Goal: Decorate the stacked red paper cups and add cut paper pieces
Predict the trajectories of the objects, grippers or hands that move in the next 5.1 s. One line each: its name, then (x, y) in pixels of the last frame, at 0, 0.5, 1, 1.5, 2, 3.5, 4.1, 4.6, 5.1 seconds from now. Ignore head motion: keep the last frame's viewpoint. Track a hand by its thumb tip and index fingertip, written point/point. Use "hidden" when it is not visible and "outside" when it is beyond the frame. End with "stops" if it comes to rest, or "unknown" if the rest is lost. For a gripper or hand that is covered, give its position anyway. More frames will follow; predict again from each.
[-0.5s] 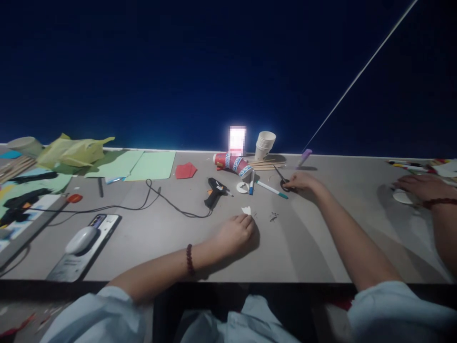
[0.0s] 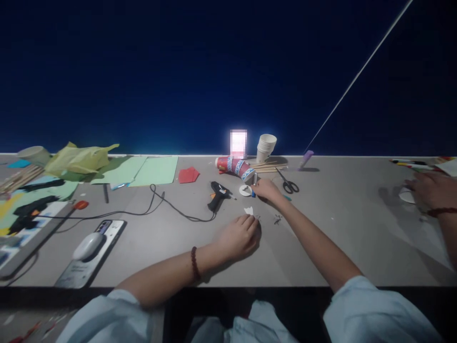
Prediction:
white marker with blue tip: (254, 183) (262, 188) (277, 219) (396, 230) (266, 200) (262, 200) (264, 200) (264, 201) (267, 199)
blue marker cap: (253, 194) (256, 203) (255, 225) (224, 228) hidden hidden hidden hidden hidden
left hand: (257, 237)/(262, 224) (253, 217)/(250, 210) (255, 228)/(252, 233) (222, 230)/(222, 235) (259, 239)/(257, 232) stops
right hand: (250, 186)/(254, 192) (254, 195)/(258, 201) (258, 220)/(261, 225) (352, 208)/(351, 215) (251, 193)/(259, 203) (248, 199)/(255, 205) (250, 198)/(256, 205) (251, 199)/(256, 206) (254, 196)/(260, 204)

